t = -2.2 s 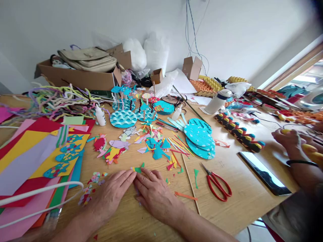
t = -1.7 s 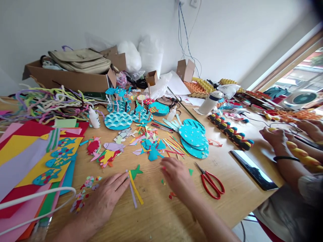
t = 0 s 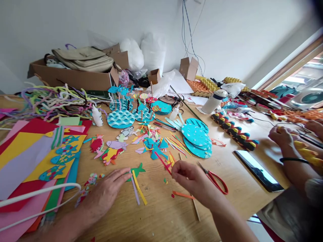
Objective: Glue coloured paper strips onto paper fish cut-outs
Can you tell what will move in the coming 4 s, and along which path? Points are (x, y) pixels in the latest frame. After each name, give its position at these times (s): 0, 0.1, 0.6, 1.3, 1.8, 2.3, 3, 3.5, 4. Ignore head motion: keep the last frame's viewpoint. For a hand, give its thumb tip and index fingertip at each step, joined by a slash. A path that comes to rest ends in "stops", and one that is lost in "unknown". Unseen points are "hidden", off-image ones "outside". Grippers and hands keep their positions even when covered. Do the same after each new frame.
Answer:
red paper strip: (164, 164) (155, 172) (130, 191) (130, 184) (131, 181) (129, 184) (130, 181) stops
left hand: (116, 180)/(132, 175) (118, 179)/(130, 174) (132, 177)/(132, 175) (130, 174)/(131, 172) (135, 176)/(135, 173) (129, 174)/(131, 172) (128, 170)/(130, 172) stops
right hand: (172, 173)/(174, 178) (163, 180)/(165, 184) (140, 203)/(139, 206) (139, 202)/(132, 200) (139, 193)/(133, 192) (136, 202)/(130, 201) (136, 192)/(131, 197) (132, 196)/(131, 198) (132, 195)/(132, 199)

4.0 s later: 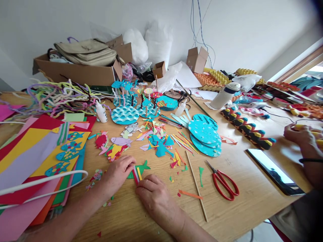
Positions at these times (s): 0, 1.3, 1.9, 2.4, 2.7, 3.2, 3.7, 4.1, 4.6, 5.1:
red paper strip: (135, 177) (135, 177) (135, 175) (134, 173) (138, 186) stops
left hand: (132, 165)/(135, 167) (132, 166)/(137, 168) (121, 184)/(137, 179) (123, 185)/(136, 176) (122, 185)/(137, 177) (123, 186)/(138, 179) (122, 187)/(138, 178) (123, 188)/(139, 179) stops
right hand: (137, 192)/(137, 196) (133, 204)/(135, 198) (133, 203)/(134, 197) (134, 203)/(133, 197) (138, 199)/(135, 194) (144, 176)/(135, 172) (141, 177)/(134, 173) (141, 178)/(135, 175) (154, 172)/(141, 168) (151, 172)/(146, 175)

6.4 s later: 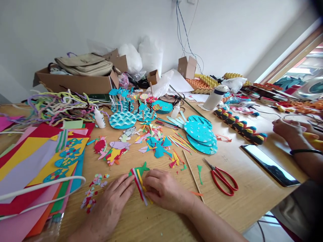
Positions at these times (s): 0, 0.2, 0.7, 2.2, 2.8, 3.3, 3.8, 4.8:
lavender paper strip: (140, 188) (140, 188) (139, 185) (180, 145) stops
left hand: (119, 192)/(136, 184) (119, 194)/(136, 184) (121, 193)/(137, 186) (130, 196)/(140, 187) (128, 202)/(130, 203) (123, 201)/(132, 189) (128, 201)/(137, 178) (124, 196)/(138, 178)
right hand: (147, 192)/(145, 192) (149, 213)/(145, 197) (147, 203)/(145, 201) (166, 176)/(160, 179) unknown

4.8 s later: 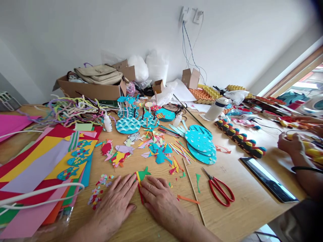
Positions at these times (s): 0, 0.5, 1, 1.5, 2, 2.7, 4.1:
red paper strip: (141, 193) (141, 193) (141, 193) (140, 187) (139, 186) (144, 181) (163, 179)
yellow paper strip: (138, 177) (138, 177) (138, 177) (143, 184) (141, 183) (146, 178) (153, 180)
left hand: (126, 197)/(140, 181) (127, 196)/(140, 181) (127, 196)/(140, 181) (123, 195)/(137, 185) (125, 196)/(136, 187) (128, 197)/(138, 187) (132, 195)/(143, 188)
right hand: (144, 201)/(138, 190) (139, 206)/(136, 191) (142, 205)/(137, 190) (143, 207)/(145, 199) (148, 196)/(145, 195) (153, 194)/(150, 196) (150, 222)/(144, 195)

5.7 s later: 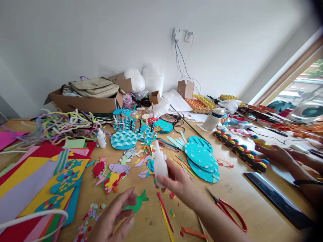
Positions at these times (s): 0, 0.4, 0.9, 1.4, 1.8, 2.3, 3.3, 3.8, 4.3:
white glue bottle: (160, 166) (136, 203) (151, 199) (150, 194) (139, 199) (136, 202) (131, 206) (142, 197) (136, 202)
right hand: (156, 176)/(155, 171) (135, 215)/(135, 200) (150, 207)/(156, 185) (145, 199)/(148, 188) (134, 206)/(138, 194) (132, 207)/(137, 201) (128, 209)/(131, 206) (138, 200)/(141, 191) (130, 209)/(134, 197)

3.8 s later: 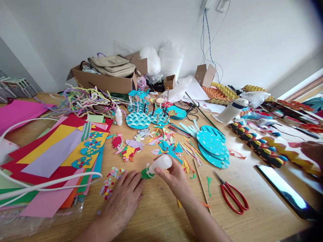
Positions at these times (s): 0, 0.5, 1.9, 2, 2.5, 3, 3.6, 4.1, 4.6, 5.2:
white glue bottle: (161, 164) (155, 167) (155, 168) (158, 168) (155, 168) stops
right hand: (155, 167)/(157, 162) (148, 173)/(150, 165) (149, 170)/(154, 172) (150, 169)/(155, 171) (145, 173)/(148, 167) (145, 173)/(149, 166) (146, 172)/(150, 170) (145, 172)/(150, 172) (145, 171)/(149, 174) (145, 172)/(149, 171)

